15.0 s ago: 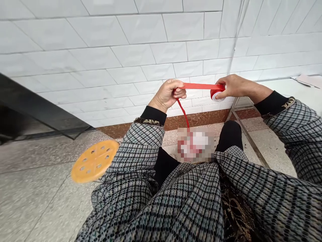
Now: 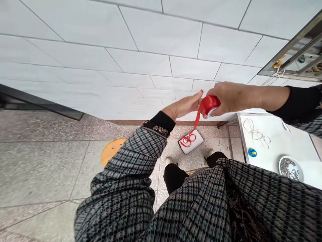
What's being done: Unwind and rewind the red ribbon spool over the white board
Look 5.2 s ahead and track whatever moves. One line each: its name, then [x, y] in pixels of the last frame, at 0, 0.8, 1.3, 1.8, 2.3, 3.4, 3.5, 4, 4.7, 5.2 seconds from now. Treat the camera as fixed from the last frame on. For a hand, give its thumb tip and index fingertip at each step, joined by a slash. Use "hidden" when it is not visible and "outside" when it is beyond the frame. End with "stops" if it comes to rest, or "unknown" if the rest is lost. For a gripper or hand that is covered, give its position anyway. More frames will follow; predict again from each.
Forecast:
red ribbon spool: [210, 106] [198, 110] [202, 124] [208, 142] [202, 131] [198, 122] [198, 122] [198, 122] [197, 120] [195, 120]
left hand: [207, 87]/[204, 106] [194, 106]/[191, 112] [196, 122]/[193, 124] [205, 145]/[198, 147] [204, 135]/[195, 134] [196, 121]/[188, 123] [195, 122]/[188, 123] [195, 123]/[189, 124] [194, 121]/[190, 123] [193, 120]/[190, 124]
right hand: [210, 115]/[212, 109] [198, 116]/[199, 112] [201, 129]/[201, 124] [205, 147]/[206, 142] [200, 136]/[202, 131] [197, 126]/[198, 120] [196, 126]/[197, 120] [197, 126]/[197, 119] [198, 124]/[196, 114] [198, 124]/[194, 114]

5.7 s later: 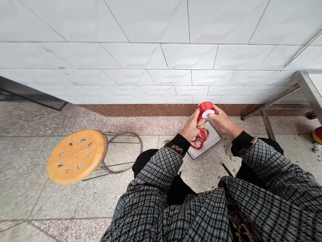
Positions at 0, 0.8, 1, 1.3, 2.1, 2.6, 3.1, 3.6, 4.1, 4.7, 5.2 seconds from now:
red ribbon spool: [206, 110] [216, 116] [216, 116] [216, 114] [216, 110] [212, 110] [207, 112] [213, 119] [216, 115] [214, 111] [207, 114]
left hand: [203, 105]/[202, 115] [212, 119]/[205, 121] [211, 117]/[203, 122] [210, 117]/[204, 123] [210, 113]/[205, 121] [209, 112]/[203, 122] [201, 107]/[200, 123] [214, 120]/[205, 127] [210, 116]/[202, 122] [208, 112]/[202, 120] [203, 109]/[199, 122]
right hand: [207, 115]/[204, 106] [216, 125]/[213, 114] [216, 124]/[213, 112] [216, 122]/[212, 111] [220, 115]/[215, 106] [218, 113]/[206, 104] [211, 116]/[202, 110] [213, 127]/[209, 119] [216, 122]/[212, 112] [218, 115]/[211, 108] [213, 116]/[200, 107]

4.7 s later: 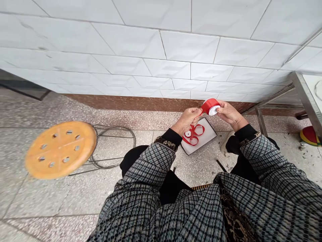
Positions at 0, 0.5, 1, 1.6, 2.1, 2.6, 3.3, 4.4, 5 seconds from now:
red ribbon spool: [211, 107] [205, 109] [205, 114] [211, 114] [211, 111] [208, 107] [207, 107] [212, 113] [213, 110]
left hand: [205, 107]/[199, 116] [200, 104]/[196, 118] [207, 113]/[197, 121] [207, 115]/[200, 120] [207, 111]/[197, 118] [202, 107]/[198, 117] [203, 107]/[198, 117] [206, 116]/[201, 121] [206, 113]/[199, 119]
right hand: [215, 110]/[208, 103] [211, 111]/[197, 102] [205, 123]/[201, 111] [212, 120]/[208, 110] [214, 117]/[208, 106] [214, 109]/[208, 105] [213, 111]/[204, 103] [211, 121]/[208, 111] [215, 117]/[209, 106]

